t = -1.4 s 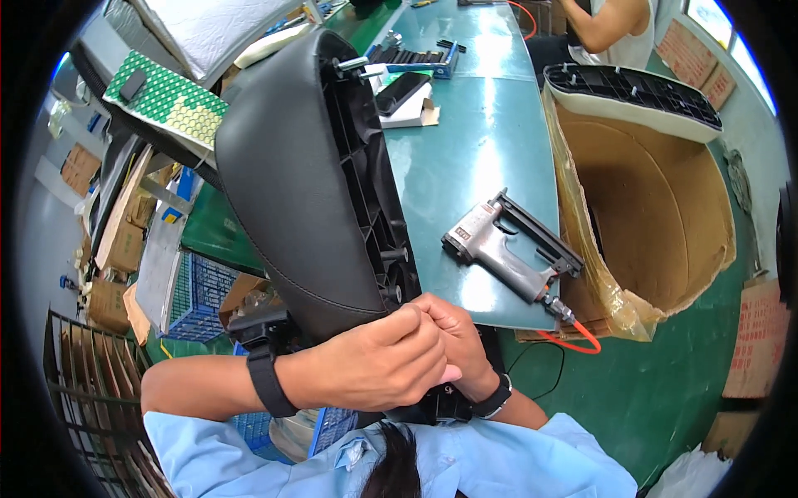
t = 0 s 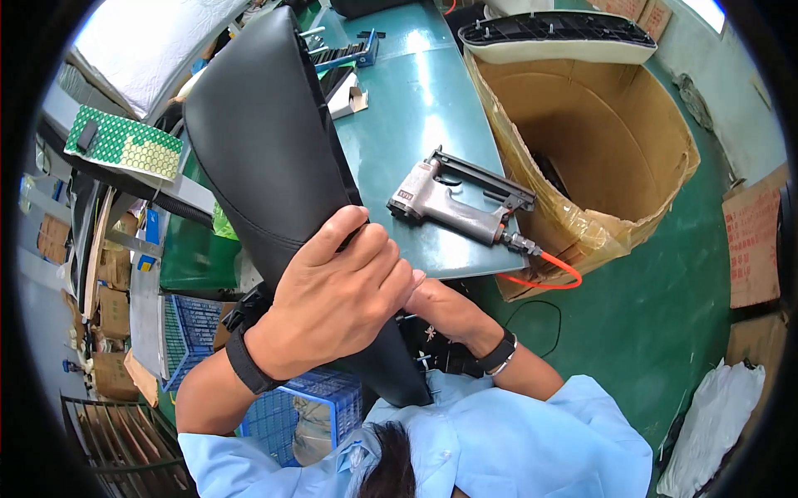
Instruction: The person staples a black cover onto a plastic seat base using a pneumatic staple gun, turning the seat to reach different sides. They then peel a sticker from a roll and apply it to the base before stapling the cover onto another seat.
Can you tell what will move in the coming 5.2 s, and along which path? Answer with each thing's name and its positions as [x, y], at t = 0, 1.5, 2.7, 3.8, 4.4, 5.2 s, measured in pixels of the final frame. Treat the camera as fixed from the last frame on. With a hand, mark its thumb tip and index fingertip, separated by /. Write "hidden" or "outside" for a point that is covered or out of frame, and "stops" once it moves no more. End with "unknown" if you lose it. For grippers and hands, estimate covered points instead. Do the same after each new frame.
black padded seat with ribbed plastic base: [297, 212] [273, 265] [335, 260] [358, 304] [368, 297] [374, 300]
silver pneumatic staple gun: [446, 203] [446, 203] [446, 203] [470, 195] [518, 294] [466, 297]
left hand: [402, 280]/[377, 280] [321, 316]/[246, 300] [293, 445]/[300, 424] [243, 442]/[243, 433] [232, 421]/[216, 418] [222, 431]/[213, 420]
right hand: [399, 284]/[379, 300] [362, 364]/[341, 342] [348, 313]/[360, 278] [464, 225]/[460, 186] [522, 329]/[530, 317] [473, 334]/[483, 318]

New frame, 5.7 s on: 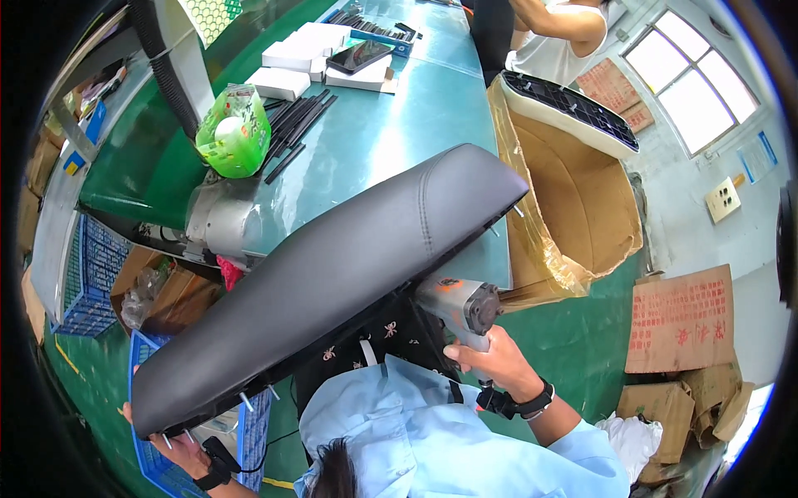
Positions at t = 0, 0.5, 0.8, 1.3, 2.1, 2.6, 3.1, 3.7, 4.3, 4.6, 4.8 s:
black padded seat with ribbed plastic base: [330, 284] [339, 279] [349, 270] [357, 250] [369, 247] [374, 243] [373, 232] [406, 167] [449, 125] [421, 202] [428, 192]
silver pneumatic staple gun: [459, 314] [451, 323] [442, 328] [437, 324] [429, 332] [405, 366] [402, 382] [504, 350] [507, 338] [591, 294] [619, 263]
left hand: [139, 426]/[126, 398] [166, 429]/[152, 404] [191, 418]/[180, 394] [240, 408]/[219, 374] [281, 390]/[258, 367] [289, 387]/[263, 363] [325, 390]/[272, 309] [371, 159]/[355, 102] [410, 121]/[392, 56] [389, 197]/[378, 154] [423, 226]/[424, 180]
right hand: [448, 352]/[450, 337] [446, 360]/[454, 352] [439, 362]/[448, 356] [438, 363]/[444, 356] [434, 371]/[446, 363] [418, 406]/[424, 386] [418, 418]/[415, 390] [480, 400]/[480, 369] [494, 378]/[496, 346] [576, 338]/[542, 295] [607, 309]/[567, 262]

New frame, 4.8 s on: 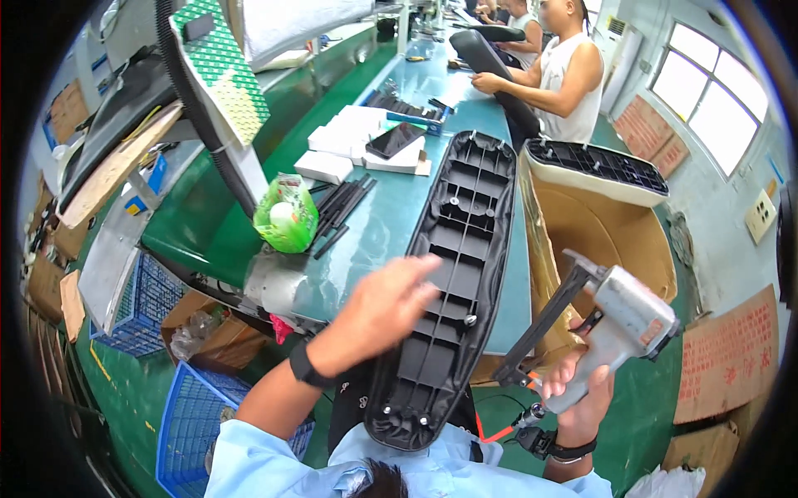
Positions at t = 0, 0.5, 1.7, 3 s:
silver pneumatic staple gun: [608, 326] [623, 312] [650, 314] [545, 380]
left hand: [436, 300]/[439, 261] [542, 334]/[529, 297] [573, 301]/[574, 289] [432, 236]/[412, 212]
right hand: [600, 370]/[572, 326] [594, 358]/[597, 304] [638, 379]/[606, 305] [518, 416]/[523, 398]

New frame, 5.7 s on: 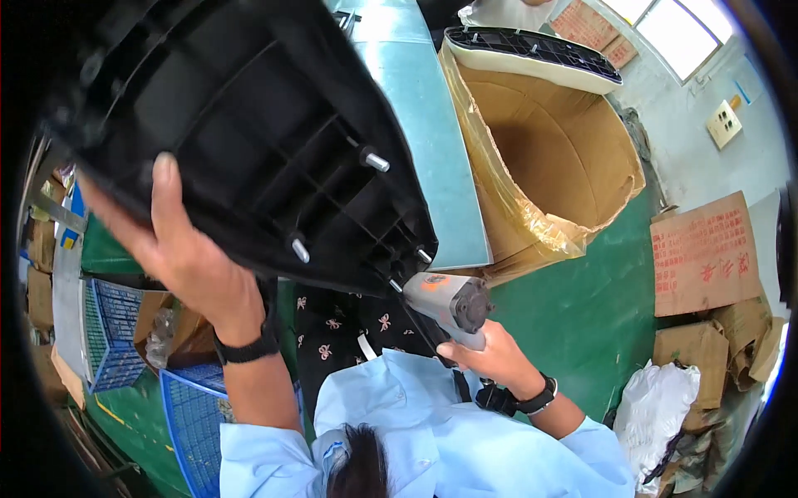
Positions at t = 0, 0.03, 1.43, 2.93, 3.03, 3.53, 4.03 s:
black padded seat with ribbed plastic base: [243, 149] [236, 151] [202, 283] [289, 257] [296, 261] [302, 268] [313, 268]
silver pneumatic staple gun: [446, 309] [446, 307] [430, 306] [452, 272] [457, 264] [414, 283] [405, 314]
left hand: [160, 161]/[105, 151] [155, 179]/[104, 164] [209, 354]/[186, 318] [210, 398]/[196, 369] [209, 400]/[196, 371] [220, 403]/[208, 377] [240, 403]/[228, 380]
right hand: [445, 355]/[450, 338] [445, 352]/[448, 334] [432, 346]/[420, 342] [445, 315]/[453, 306] [445, 304]/[453, 305] [415, 325]/[429, 327] [407, 361]/[413, 341]

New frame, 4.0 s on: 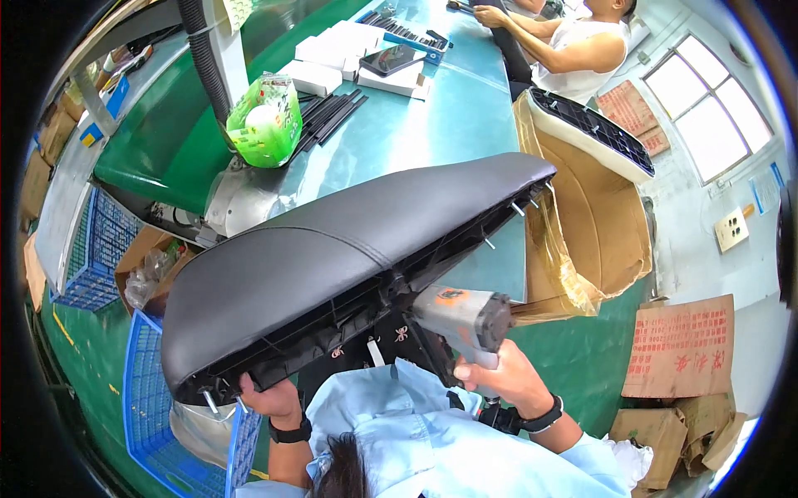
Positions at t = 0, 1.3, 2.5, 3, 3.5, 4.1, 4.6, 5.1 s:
black padded seat with ribbed plastic base: [355, 261] [326, 315] [398, 252] [424, 251] [473, 159] [486, 158] [471, 159] [437, 166]
silver pneumatic staple gun: [456, 326] [420, 367] [437, 369] [428, 364] [520, 352] [505, 348] [500, 354] [483, 365]
left hand: [236, 376]/[227, 348] [251, 430]/[190, 300] [344, 361]/[272, 284] [470, 244]/[450, 159] [438, 121]/[419, 49] [462, 123]/[443, 47] [445, 129]/[417, 48] [392, 143]/[345, 65]
right hand: [453, 368]/[452, 353] [422, 414]/[427, 391] [444, 409]/[436, 390] [435, 410]/[430, 385] [500, 394]/[498, 368] [502, 389]/[505, 357] [491, 397]/[494, 379] [481, 409]/[472, 401]

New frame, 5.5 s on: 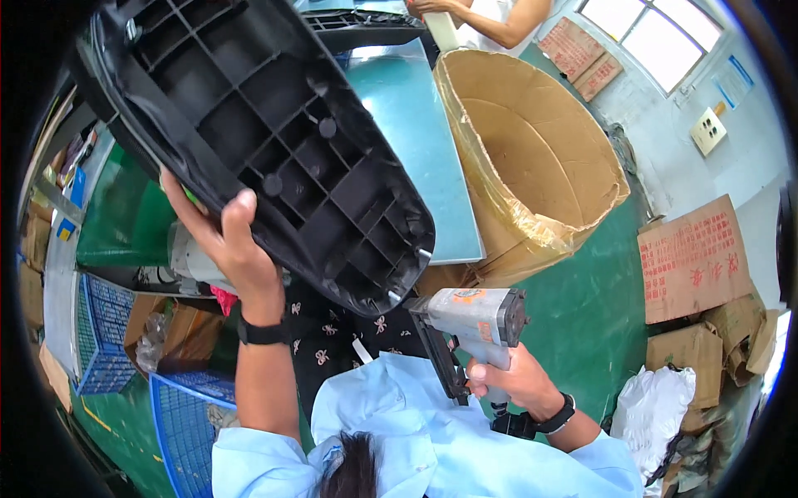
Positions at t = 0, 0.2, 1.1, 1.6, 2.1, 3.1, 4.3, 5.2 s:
black padded seat with ribbed plastic base: [262, 143] [265, 144] [249, 126] [313, 187] [310, 194] [310, 194] [310, 194] [331, 212]
silver pneumatic staple gun: [469, 329] [465, 324] [505, 242] [436, 202] [421, 196] stops
small round green sticker: hidden hidden hidden hidden hidden [148, 25] [298, 233] hidden
left hand: [239, 193]/[178, 158] [246, 220]/[165, 189] [202, 278]/[171, 205] [271, 202]/[269, 186] [104, 105]/[92, 99] [148, 41]/[152, 43] [147, 251]/[161, 235] [267, 370]/[278, 360]
right hand: [469, 373]/[460, 347] [466, 364]/[450, 359] [507, 291]/[504, 253] [428, 241]/[424, 205] [470, 279]/[419, 237] [154, 29]/[158, 23] [309, 229]/[310, 224] [295, 283]/[297, 273]

